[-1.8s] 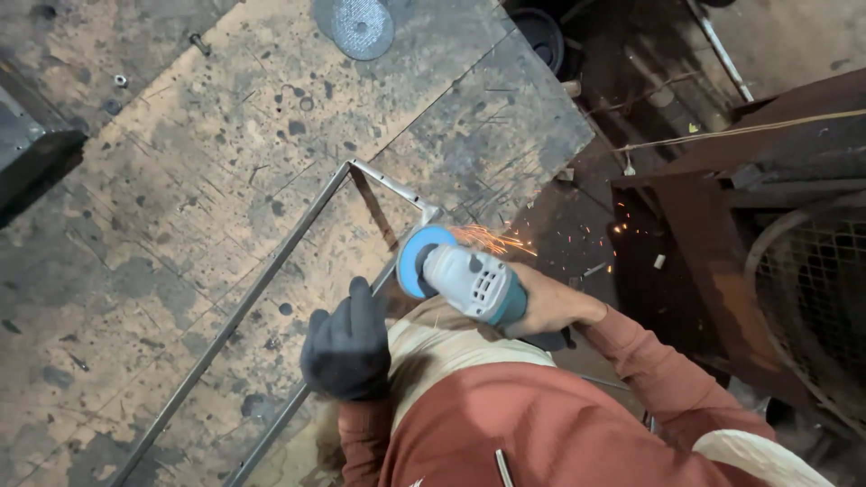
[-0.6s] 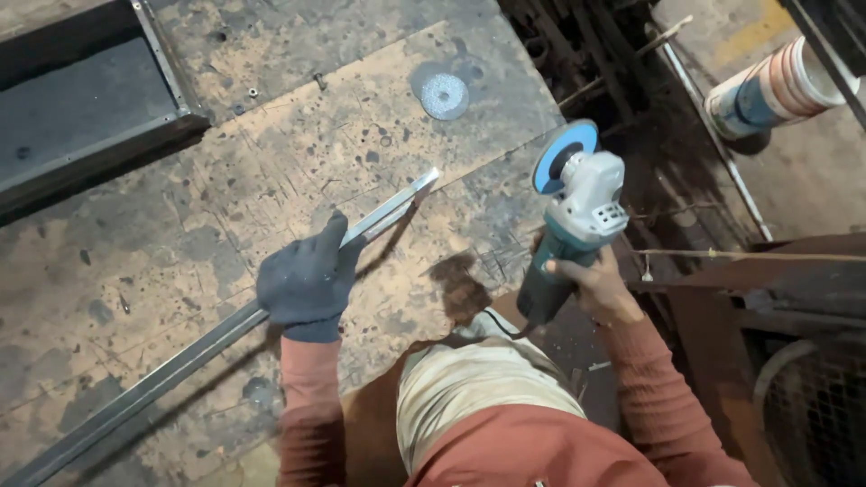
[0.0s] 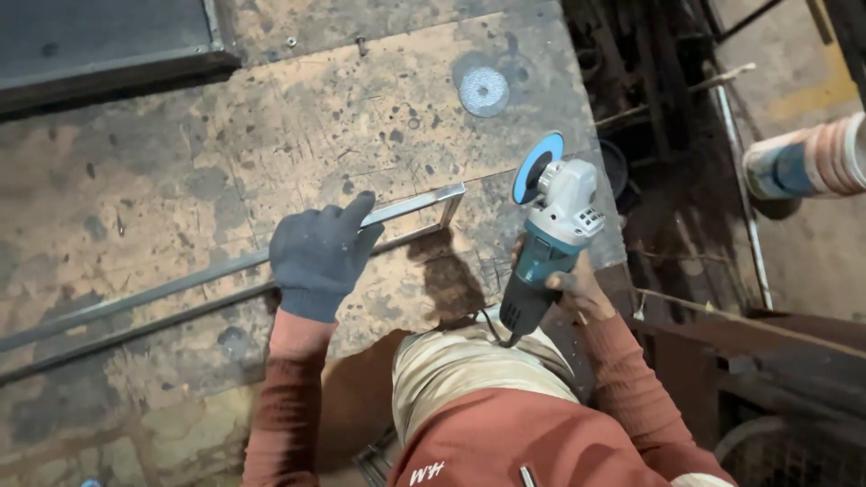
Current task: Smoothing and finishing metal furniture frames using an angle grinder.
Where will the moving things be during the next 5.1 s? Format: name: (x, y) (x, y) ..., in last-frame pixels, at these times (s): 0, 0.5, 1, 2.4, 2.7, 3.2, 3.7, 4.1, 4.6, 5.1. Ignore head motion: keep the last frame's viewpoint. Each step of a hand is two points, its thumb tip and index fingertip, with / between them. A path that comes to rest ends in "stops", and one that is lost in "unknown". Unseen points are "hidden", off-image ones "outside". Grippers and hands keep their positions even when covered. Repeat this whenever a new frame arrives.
angle grinder with blue disc: (552, 230) (540, 193) (495, 209) (490, 220) (492, 218) (492, 227) (489, 227) (483, 219) (491, 216) (490, 210)
rectangular metal tube frame: (223, 284) (267, 271) (246, 275) (231, 273) (230, 273) (233, 274) (235, 275) (241, 270) (240, 274) (248, 269)
left hand: (374, 231)/(368, 202) (404, 216)/(393, 204) (395, 209)/(372, 198) (400, 223)/(376, 220) (405, 222)/(374, 226) (398, 221)/(373, 217) (398, 222)/(371, 220) (401, 221)/(377, 224) (396, 227)/(370, 228) (400, 219)/(374, 218)
right hand: (549, 282)/(530, 232) (537, 227)/(520, 197) (500, 241)/(478, 205) (503, 253)/(474, 225) (505, 255)/(473, 225) (507, 261)/(475, 234) (507, 261)/(476, 237) (498, 247)/(474, 211) (507, 246)/(479, 209) (504, 245)/(481, 224)

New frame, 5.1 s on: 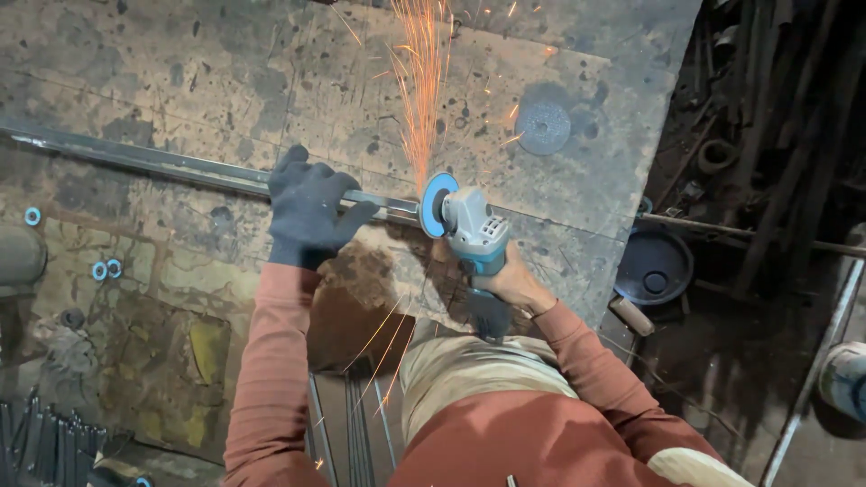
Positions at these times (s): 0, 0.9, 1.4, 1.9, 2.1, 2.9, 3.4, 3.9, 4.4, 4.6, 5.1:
angle grinder with blue disc: (478, 245) (478, 247) (477, 245) (479, 241) (478, 242) (479, 252) (469, 250) (447, 248) (384, 250) (397, 271) (384, 289)
rectangular metal tube frame: (210, 173) (207, 171) (201, 174) (202, 177) (201, 175) (208, 175) (201, 171) (178, 151) (149, 151) (156, 152) (172, 165)
left hand: (375, 205)/(352, 191) (374, 204)/(353, 191) (373, 204)/(352, 186) (371, 205)/(352, 189) (375, 205)/(355, 186) (380, 198)/(359, 185) (378, 177)/(357, 166) (360, 161)/(347, 146) (302, 171)/(290, 155) (296, 177)/(281, 168) (298, 207)/(287, 194)
right hand: (470, 284)/(462, 252) (469, 286)/(464, 251) (472, 287)/(463, 252) (471, 280)/(467, 242) (473, 280)/(469, 240) (468, 285)/(471, 240) (449, 277)/(467, 239) (420, 270)/(442, 241) (353, 279)/(390, 250) (356, 286)/(407, 265) (339, 305)/(377, 281)

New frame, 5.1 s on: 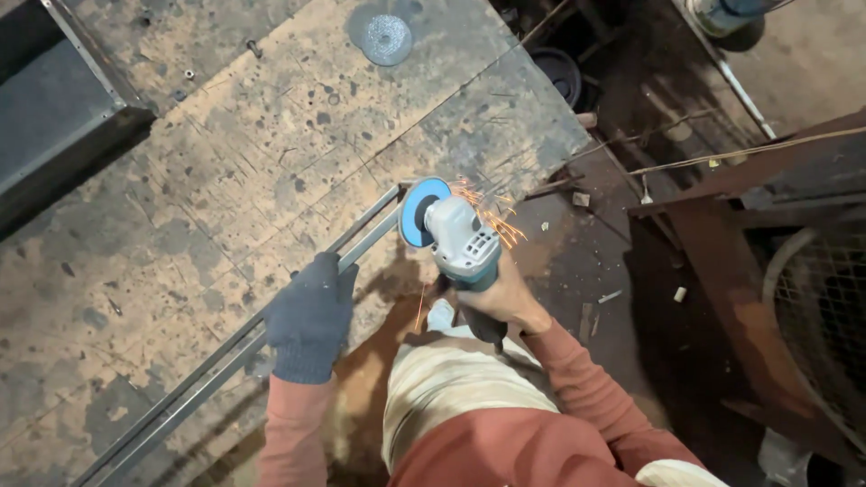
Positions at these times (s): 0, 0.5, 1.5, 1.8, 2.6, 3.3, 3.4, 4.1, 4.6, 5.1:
angle grinder with blue disc: (464, 249) (446, 269) (524, 267) (525, 281) (545, 272) (586, 247) (584, 262) (572, 270) (498, 241) (449, 220)
rectangular metal tube frame: (241, 345) (240, 344) (341, 316) (351, 321) (342, 325) (332, 318) (335, 320) (335, 324) (295, 298) (290, 280)
left hand: (350, 268)/(331, 271) (350, 265)/(330, 262) (460, 279)/(445, 285) (466, 292)/(451, 299) (467, 298)/(452, 303) (474, 296)/(460, 286) (469, 297)/(456, 295) (465, 290)/(445, 299) (392, 205)/(373, 203) (386, 208)/(368, 206)
right hand: (453, 293)/(452, 251) (432, 301)/(429, 257) (537, 306)/(533, 262) (538, 315)/(533, 269) (558, 304)/(551, 262) (599, 266)/(590, 247) (606, 291)/(596, 268) (578, 295)/(562, 269) (501, 275)/(496, 230) (447, 250)/(463, 219)

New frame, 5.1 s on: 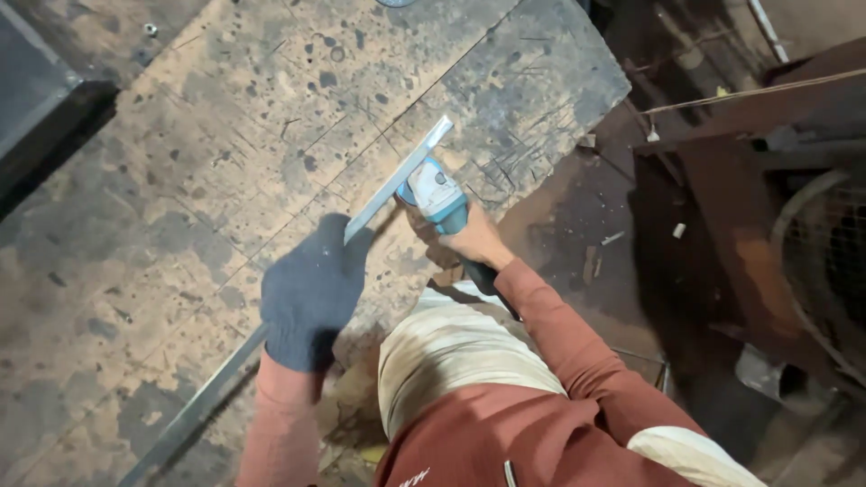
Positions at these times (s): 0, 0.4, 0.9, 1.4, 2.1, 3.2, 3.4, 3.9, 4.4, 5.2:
angle grinder with blue disc: (441, 203) (445, 211) (443, 214) (430, 207) (402, 186) (390, 190) (394, 180) (417, 185) (421, 187) (479, 204)
rectangular metal tube frame: (264, 331) (265, 319) (268, 326) (293, 325) (330, 327) (321, 318) (316, 315) (263, 298) (225, 274) (185, 280)
left hand: (365, 234)/(343, 230) (360, 243)/(345, 248) (362, 239)/(345, 248) (388, 258)/(372, 267) (425, 293)/(416, 301) (418, 283)/(405, 292) (413, 282)/(398, 286) (330, 209)/(312, 206) (268, 141)/(251, 145) (252, 147)/(223, 138)
right hand: (440, 238)/(456, 199) (444, 243)/(447, 198) (438, 245)/(444, 206) (424, 244)/(443, 210) (398, 226)/(400, 211) (378, 218)/(394, 181) (383, 211)/(388, 181) (415, 225)/(427, 190) (418, 228)/(428, 191) (466, 235)/(478, 214)

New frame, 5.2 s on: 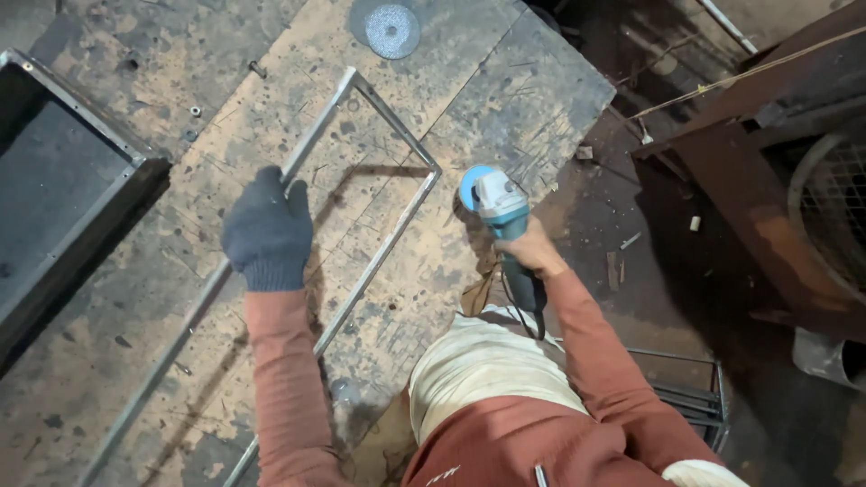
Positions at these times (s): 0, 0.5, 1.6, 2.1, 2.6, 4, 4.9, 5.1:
angle grinder with blue disc: (503, 216) (525, 222) (547, 199) (516, 229) (511, 257) (500, 254) (504, 244) (516, 243)
rectangular metal tube frame: (257, 304) (231, 331) (180, 396) (206, 407) (250, 369) (269, 339) (277, 341) (278, 344)
left hand: (304, 186)/(280, 182) (371, 261)/(343, 239) (223, 286)/(212, 286) (315, 275)/(297, 268) (373, 281)/(352, 270) (358, 283)/(357, 273) (379, 283)/(372, 270) (374, 280)/(369, 270)
right hand: (494, 246)/(504, 227) (511, 247)/(519, 228) (531, 230)/(539, 209) (515, 262)/(523, 219) (510, 299)/(511, 249) (507, 303)/(507, 264) (510, 294)/(511, 242) (521, 292)/(516, 246)

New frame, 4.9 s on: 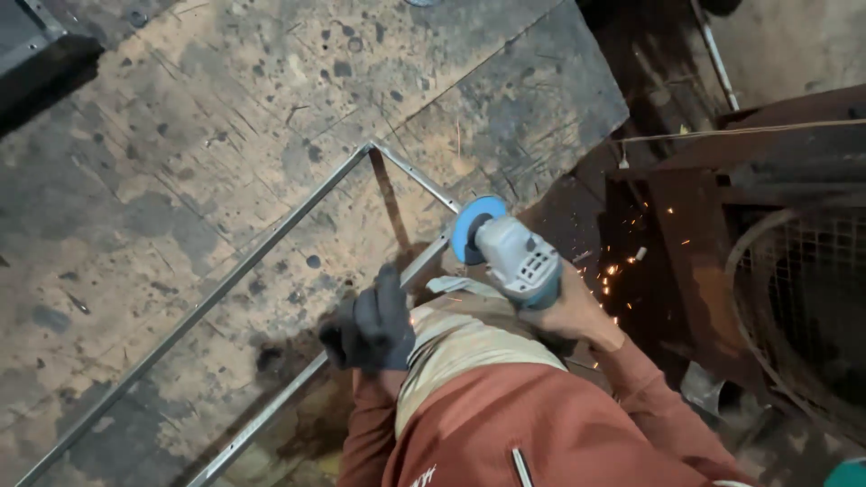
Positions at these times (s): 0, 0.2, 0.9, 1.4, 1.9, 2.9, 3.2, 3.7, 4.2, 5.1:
angle grinder with blue disc: (518, 262) (532, 265) (521, 275) (516, 270) (512, 271) (495, 277) (494, 278) (500, 264) (494, 280) (500, 261)
rectangular metal tube frame: (250, 338) (250, 341) (258, 335) (264, 333) (263, 328) (264, 325) (265, 325) (267, 322) (268, 327) (256, 338)
left hand: (394, 283)/(391, 267) (387, 278)/(386, 267) (383, 274)/(383, 263) (385, 278)/(382, 267) (378, 280)/(379, 265) (382, 271)/(378, 260) (384, 271)/(382, 261) (387, 271)/(384, 259) (383, 269)/(379, 260) (375, 265)/(375, 256)
right hand: (518, 317)/(523, 262) (529, 316)/(529, 268) (525, 325)/(519, 289) (519, 324)/(515, 272) (518, 327)/(507, 285) (507, 329)/(495, 275) (505, 332)/(496, 272) (506, 318)/(504, 264) (508, 328)/(499, 268) (504, 313)/(498, 269)

